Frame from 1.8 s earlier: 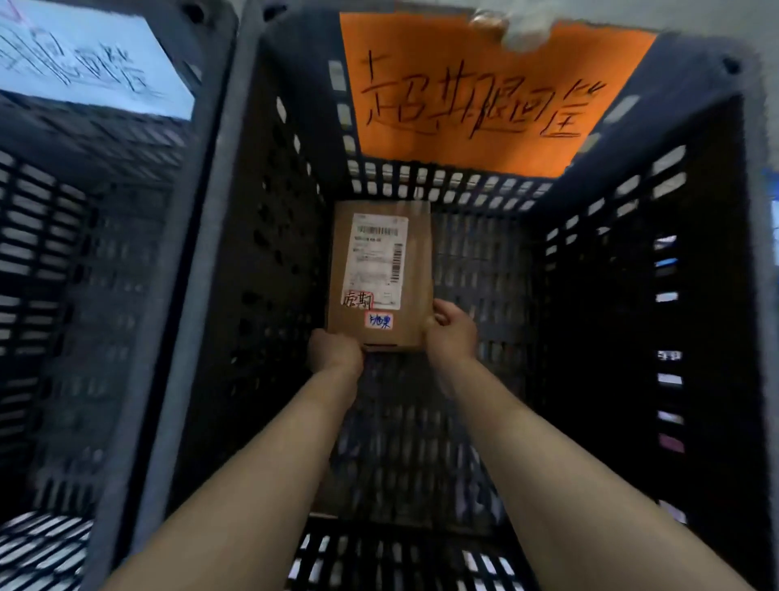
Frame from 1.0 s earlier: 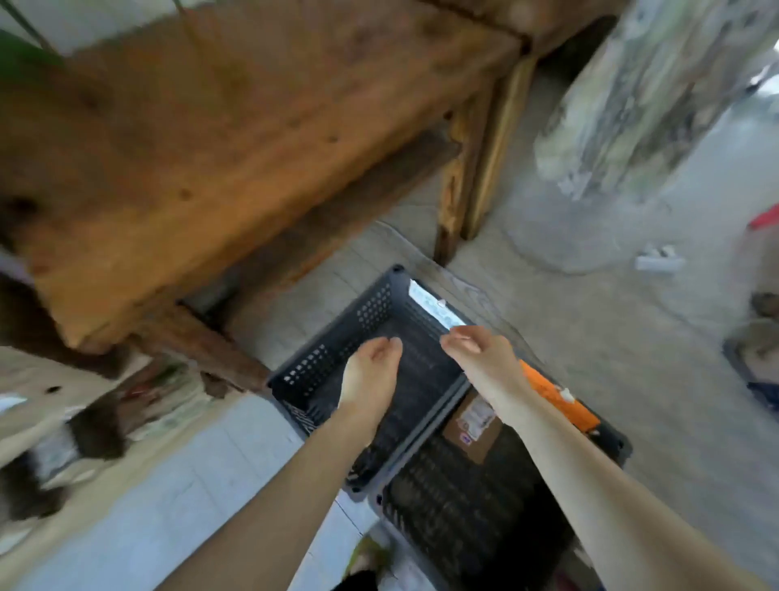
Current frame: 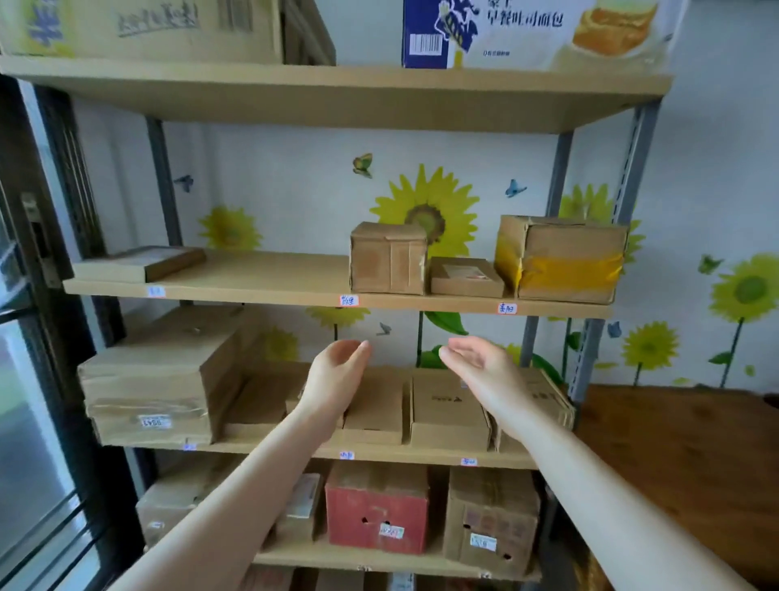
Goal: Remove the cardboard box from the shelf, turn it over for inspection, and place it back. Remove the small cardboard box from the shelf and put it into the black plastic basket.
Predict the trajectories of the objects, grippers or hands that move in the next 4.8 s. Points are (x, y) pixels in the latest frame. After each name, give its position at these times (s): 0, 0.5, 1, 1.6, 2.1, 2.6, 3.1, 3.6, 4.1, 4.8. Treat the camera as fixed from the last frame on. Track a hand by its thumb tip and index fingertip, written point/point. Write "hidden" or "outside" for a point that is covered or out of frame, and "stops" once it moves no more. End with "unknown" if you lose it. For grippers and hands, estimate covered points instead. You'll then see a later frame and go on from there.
cardboard box with clear tape: (389, 257) (389, 257) (375, 222) (369, 225) (367, 229) (353, 257) (337, 256) stops
flat cardboard box with shipping label: (465, 277) (465, 277) (465, 277) (465, 277) (465, 277) (465, 277) (465, 277) (455, 264) (444, 239) (635, 413)
left hand: (366, 340)/(367, 342) (339, 247)/(340, 265) (340, 218)/(347, 224) (328, 229)/(329, 225) (327, 222)/(328, 218) (309, 220)/(320, 235) (420, 246)/(419, 241) (438, 269)/(431, 268) (419, 274)/(410, 260) (557, 437)/(555, 425)
right hand: (438, 349)/(441, 338) (422, 218)/(431, 225) (413, 223)/(406, 212) (404, 221)/(402, 217) (394, 225)/(385, 230) (381, 261)/(366, 260) (470, 243)/(468, 250) (484, 272)/(487, 260) (482, 280)/(483, 260) (691, 501)/(698, 490)

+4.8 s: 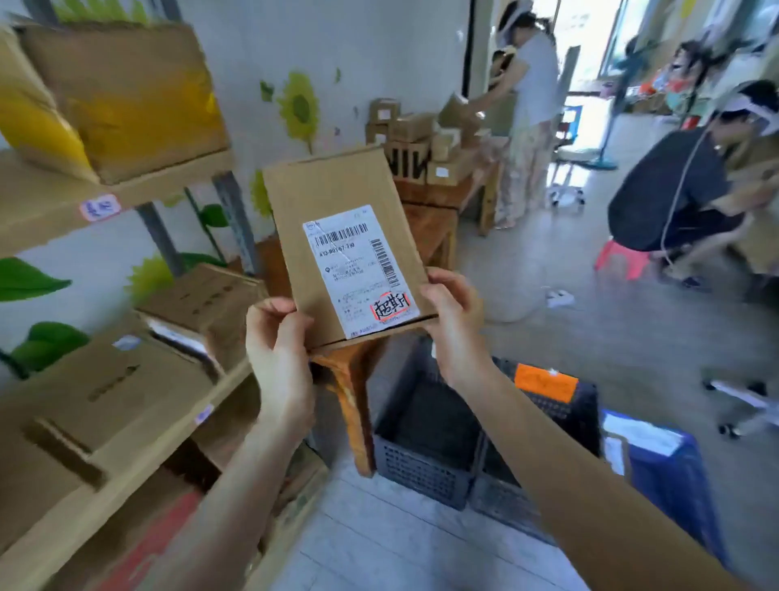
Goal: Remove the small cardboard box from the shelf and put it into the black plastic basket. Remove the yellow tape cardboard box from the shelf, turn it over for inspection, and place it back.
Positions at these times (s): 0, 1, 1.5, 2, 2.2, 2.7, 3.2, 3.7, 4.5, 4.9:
flat cardboard box with shipping label: (347, 247) (542, 417) (518, 425) (526, 387) (526, 387) hidden hidden hidden hidden hidden
cardboard box with yellow tape: (116, 104) (116, 104) (116, 104) (116, 104) (116, 104) (116, 104) (116, 104) (132, 107) (42, 120) outside
left hand: (303, 322)/(294, 312) (518, 432)/(523, 435) (501, 444)/(501, 448) (512, 397)/(510, 404) (488, 351)/(495, 354) (346, 300)/(355, 299) (129, 208)/(143, 213) (53, 85)/(60, 112) outside outside
right hand: (418, 288)/(417, 277) (560, 435)/(560, 434) (529, 447)/(530, 444) (531, 390)/(531, 394) (503, 342)/(502, 346) (378, 261)/(373, 267) (224, 156)/(217, 154) (145, 12)/(143, 10) outside/(70, 11) (157, 57)/(124, 40)

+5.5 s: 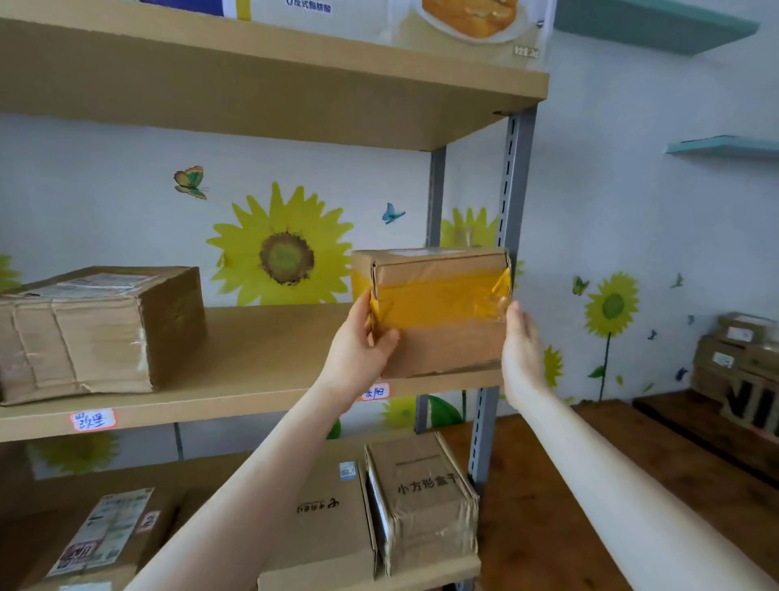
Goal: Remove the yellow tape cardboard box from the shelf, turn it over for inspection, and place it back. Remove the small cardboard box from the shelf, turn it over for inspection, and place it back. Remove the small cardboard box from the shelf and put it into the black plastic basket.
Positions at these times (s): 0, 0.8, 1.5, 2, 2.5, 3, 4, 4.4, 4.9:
cardboard box with yellow tape: (435, 312) (454, 306) stops
small square box with printed characters: (421, 500) (421, 500) (422, 474) (405, 474) (444, 488) (437, 487) stops
cardboard mailer box with printed logo: (324, 518) (324, 518) (324, 518) (324, 518) (324, 518) (324, 518) (322, 505) (319, 512) (290, 545)
left hand: (398, 329)/(381, 293) (384, 490)/(394, 485) (390, 470)/(360, 460) (373, 477)/(359, 455) (422, 472)/(412, 477) (320, 526)/(320, 517) (310, 525)/(315, 503) (272, 532)/(257, 527) (237, 560)/(218, 554)
right hand: (513, 301)/(504, 298) (493, 459)/(488, 466) (479, 483)/(481, 478) (452, 486)/(435, 484) (486, 503)/(475, 501) (422, 574)/(413, 576) (373, 494)/(330, 504) (370, 521)/(345, 513) (356, 565)/(354, 530)

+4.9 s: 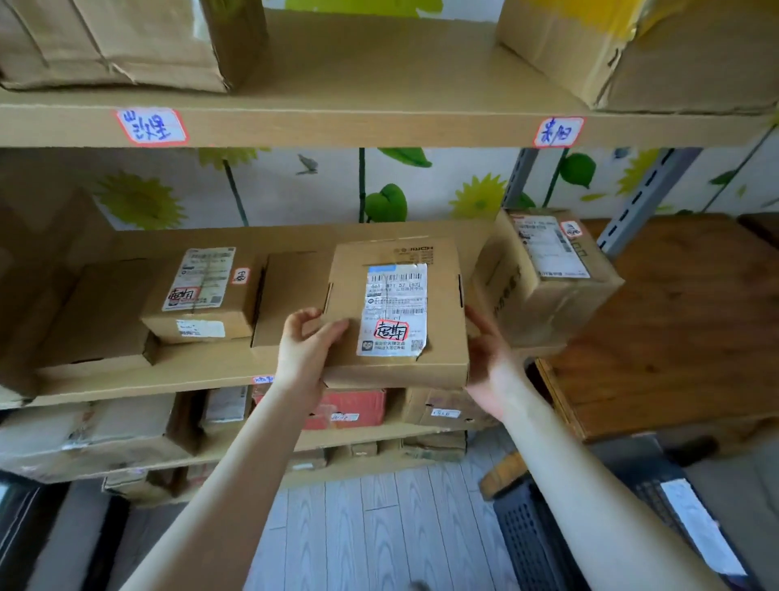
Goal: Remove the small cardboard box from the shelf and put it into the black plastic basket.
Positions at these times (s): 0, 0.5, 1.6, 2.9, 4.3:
cardboard mailer box with printed logo: (396, 312) (521, 535) outside outside outside
left hand: (345, 319)/(325, 311) (450, 486)/(449, 477) outside outside (195, 380)/(197, 394)
right hand: (460, 337)/(455, 307) outside/(567, 575) outside outside (335, 333)/(344, 333)

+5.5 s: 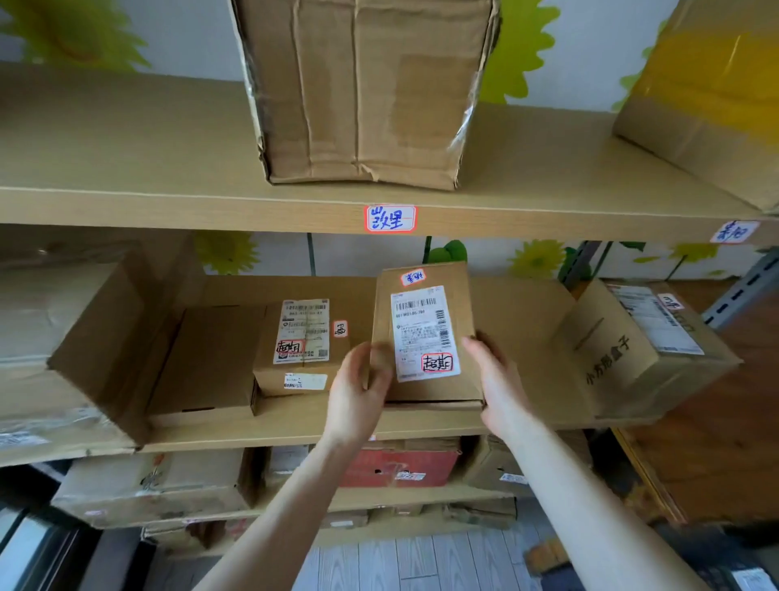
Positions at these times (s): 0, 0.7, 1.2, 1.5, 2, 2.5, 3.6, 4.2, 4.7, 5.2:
flat cardboard box with label and sticker: (425, 335) (498, 417) outside outside outside outside hidden hidden hidden hidden
left hand: (386, 364)/(374, 341) (441, 428)/(444, 419) outside outside outside outside outside (236, 565)/(243, 562) (249, 356)/(233, 352) (252, 370)/(246, 364)
right hand: (457, 336)/(460, 332) (546, 439)/(552, 430) outside outside outside outside outside (427, 510)/(428, 511) (350, 345)/(366, 342) (338, 370)/(353, 346)

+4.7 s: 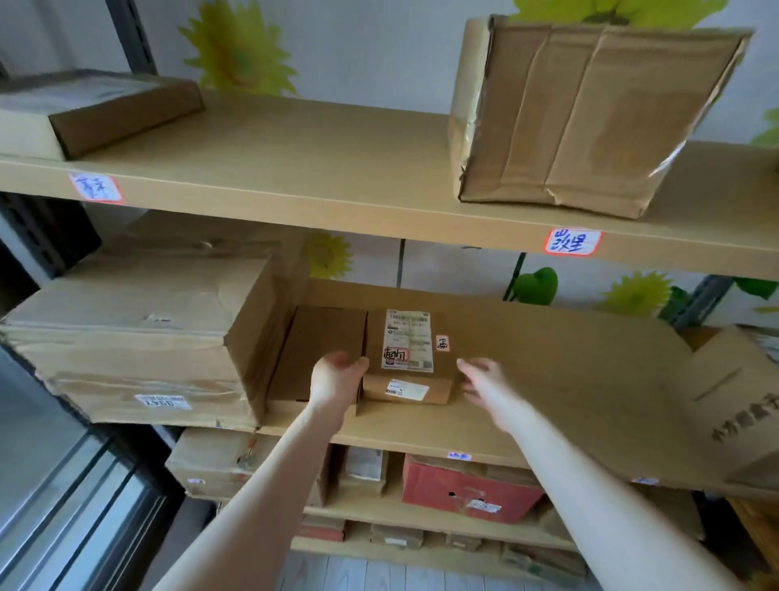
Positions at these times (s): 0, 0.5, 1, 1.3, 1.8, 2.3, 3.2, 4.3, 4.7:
small taped box with several labels: (409, 355) (412, 349) (425, 367) (542, 445) outside hidden outside outside hidden
left hand: (364, 357)/(345, 351) (363, 371)/(360, 364) (381, 376)/(379, 365) (499, 437)/(491, 411) outside outside outside outside outside
right hand: (456, 360)/(466, 359) (444, 383)/(456, 362) (465, 402)/(475, 379) (582, 497)/(585, 488) outside unknown

